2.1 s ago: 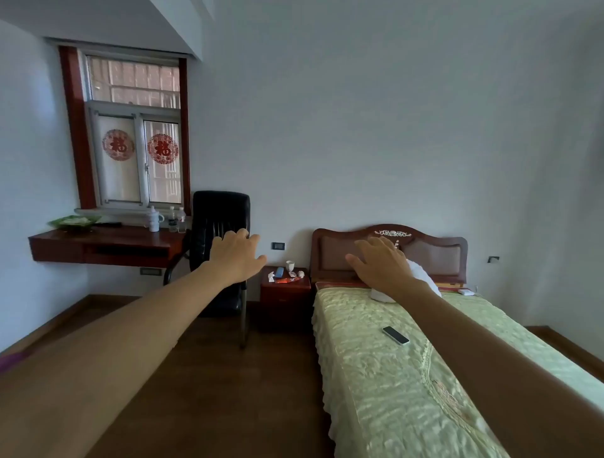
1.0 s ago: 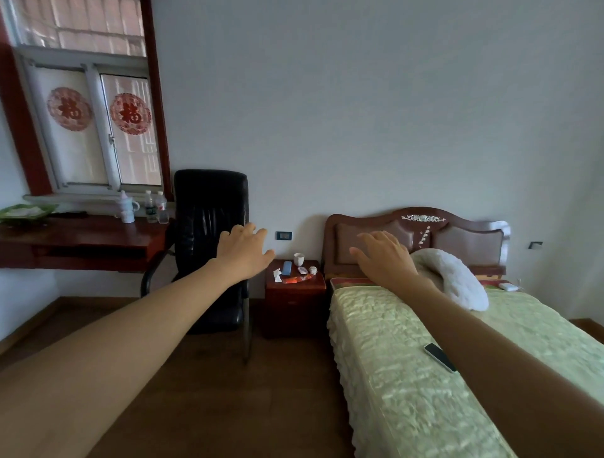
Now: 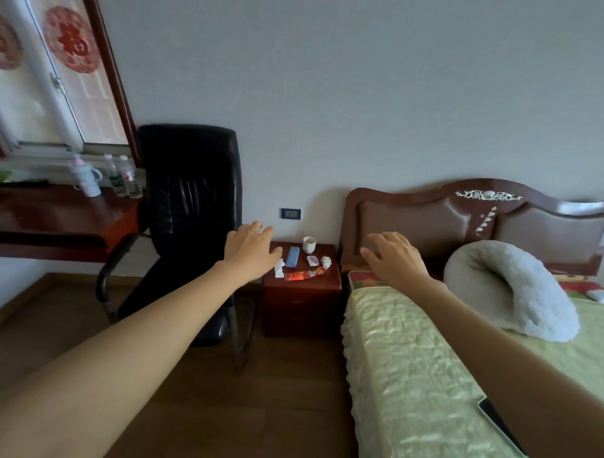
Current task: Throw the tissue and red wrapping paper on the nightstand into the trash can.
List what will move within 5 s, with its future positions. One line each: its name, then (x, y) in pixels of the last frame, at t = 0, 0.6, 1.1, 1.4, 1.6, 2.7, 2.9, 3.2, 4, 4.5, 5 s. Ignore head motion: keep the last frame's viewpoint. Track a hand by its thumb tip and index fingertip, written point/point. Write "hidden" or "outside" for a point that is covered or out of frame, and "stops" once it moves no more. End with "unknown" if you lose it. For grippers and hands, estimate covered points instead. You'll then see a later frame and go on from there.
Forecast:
crumpled white tissue: (279, 269) (279, 269) (279, 269) (279, 269) (279, 269) (279, 269) (281, 268) (280, 267) (280, 260) (268, 231) (239, 254)
red snack wrapper: (303, 274) (303, 274) (303, 274) (303, 274) (303, 274) (303, 274) (303, 274) (303, 274) (300, 268) (292, 236) (253, 242)
left hand: (280, 245)/(270, 228) (281, 222)/(275, 212) (294, 216)/(287, 210) (293, 220)/(288, 215) (290, 226)/(285, 222) (284, 271)/(278, 262) (281, 270)/(278, 264) (280, 267)/(277, 263) (276, 258)/(276, 255) (263, 229)/(262, 227) (238, 249)/(236, 254)
right hand: (364, 246)/(370, 235) (336, 218)/(341, 212) (340, 213)/(344, 210) (335, 216)/(338, 213) (328, 223)/(331, 220) (313, 264)/(314, 266) (313, 265)/(314, 267) (309, 270)/(311, 266) (310, 272)/(308, 268) (302, 234)/(302, 237) (266, 242)/(265, 240)

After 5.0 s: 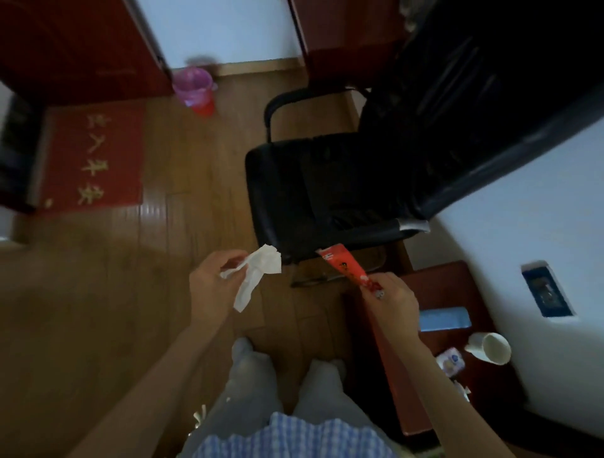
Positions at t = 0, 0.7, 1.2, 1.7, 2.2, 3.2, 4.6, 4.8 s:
crumpled white tissue: (256, 268) (103, 241) (85, 131) (78, 55) (93, 7) (184, 55) (185, 62) (185, 62)
red snack wrapper: (350, 266) (191, 199) (159, 97) (142, 28) outside (200, 37) (192, 71) (193, 72)
left hand: (251, 264)/(250, 262) (80, 237)/(77, 228) (62, 123)/(60, 114) (60, 45)/(57, 36) outside (178, 49)/(180, 50) (166, 53)/(167, 59) (164, 43)/(165, 50)
right hand: (365, 291)/(368, 288) (208, 214)/(211, 210) (177, 111)/(179, 109) (156, 39)/(162, 40) outside (206, 43)/(207, 42) (191, 73)/(196, 77) (192, 59)/(199, 62)

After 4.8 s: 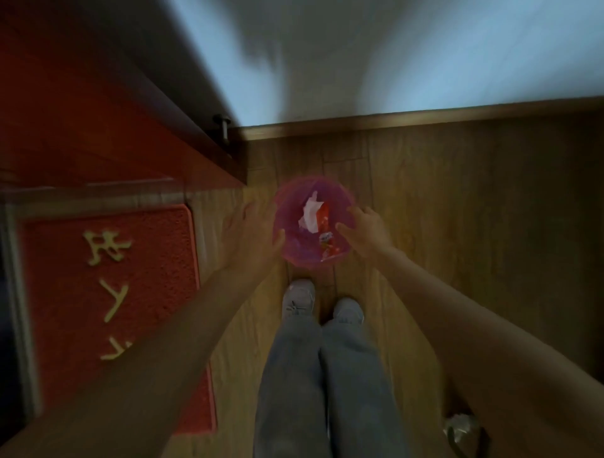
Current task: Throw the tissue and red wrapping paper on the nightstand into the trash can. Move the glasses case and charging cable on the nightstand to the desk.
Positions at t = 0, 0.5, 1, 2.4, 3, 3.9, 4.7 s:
left hand: (281, 229)/(270, 213) (360, 252)/(343, 168) unknown
right hand: (338, 223)/(348, 210) (497, 301)/(518, 244) unknown

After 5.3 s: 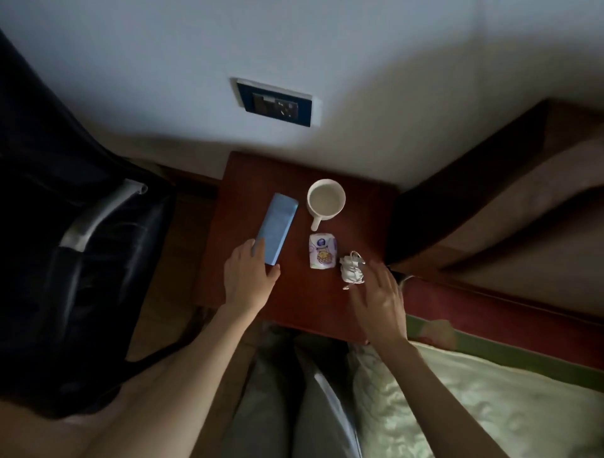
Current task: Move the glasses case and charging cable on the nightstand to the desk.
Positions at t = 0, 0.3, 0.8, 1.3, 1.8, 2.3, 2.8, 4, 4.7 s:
blue glasses case: (276, 228) (276, 228) (283, 234) (276, 250) (216, 286) outside outside outside outside
coiled white charging cable: (352, 269) (352, 269) (351, 268) (352, 268) (336, 287) outside outside outside outside
left hand: (277, 265)/(261, 238) (285, 250)/(261, 221) (281, 260)/(264, 230) (278, 277)/(256, 249) (226, 323)/(186, 291) outside unknown
right hand: (356, 283)/(361, 267) (346, 272)/(357, 255) (342, 276)/(360, 256) (343, 278)/(353, 260) (325, 301)/(332, 276) outside outside outside outside

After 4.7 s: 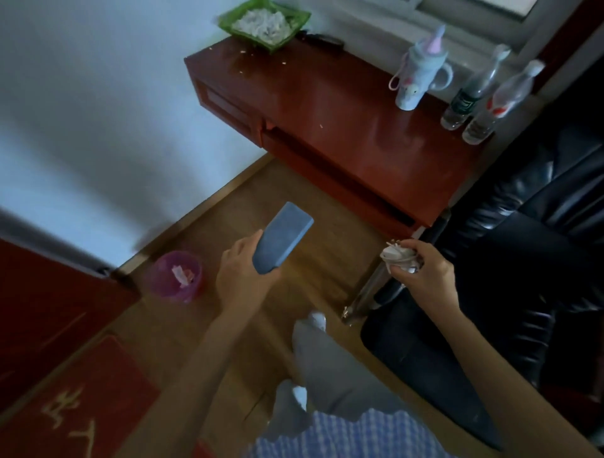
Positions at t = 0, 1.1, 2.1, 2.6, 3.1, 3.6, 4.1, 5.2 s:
blue glasses case: (282, 237) (336, 111) (412, 138) (437, 154) (442, 160) (441, 154) stops
coiled white charging cable: (400, 257) (402, 125) (428, 141) (440, 158) (444, 163) (439, 155) (407, 131) (405, 114)
left hand: (279, 267)/(262, 235) (327, 115)/(325, 90) (393, 121)/(414, 108) (422, 137)/(444, 127) (427, 143)/(449, 133) (420, 135)/(437, 126) (360, 128)/(369, 117) (348, 129)/(357, 117)
right hand: (389, 266)/(399, 246) (391, 123)/(405, 115) (416, 137)/(434, 129) (428, 154)/(447, 145) (432, 157)/(451, 151) (427, 150)/(446, 142) (397, 127)/(410, 122) (397, 113)/(409, 107)

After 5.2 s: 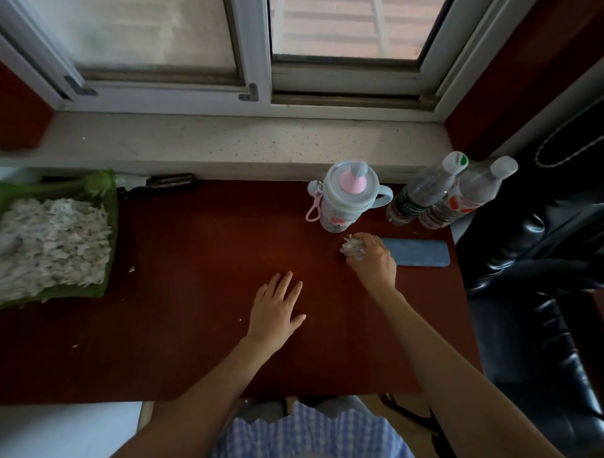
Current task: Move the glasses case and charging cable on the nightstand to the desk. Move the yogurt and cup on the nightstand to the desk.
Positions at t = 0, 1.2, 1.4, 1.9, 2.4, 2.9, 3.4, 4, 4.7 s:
left hand: (304, 316)/(297, 283) (339, 338)/(341, 310) (371, 391)/(376, 358) outside outside outside outside outside outside
right hand: (348, 257)/(354, 239) (419, 411)/(433, 396) outside outside outside outside outside outside outside

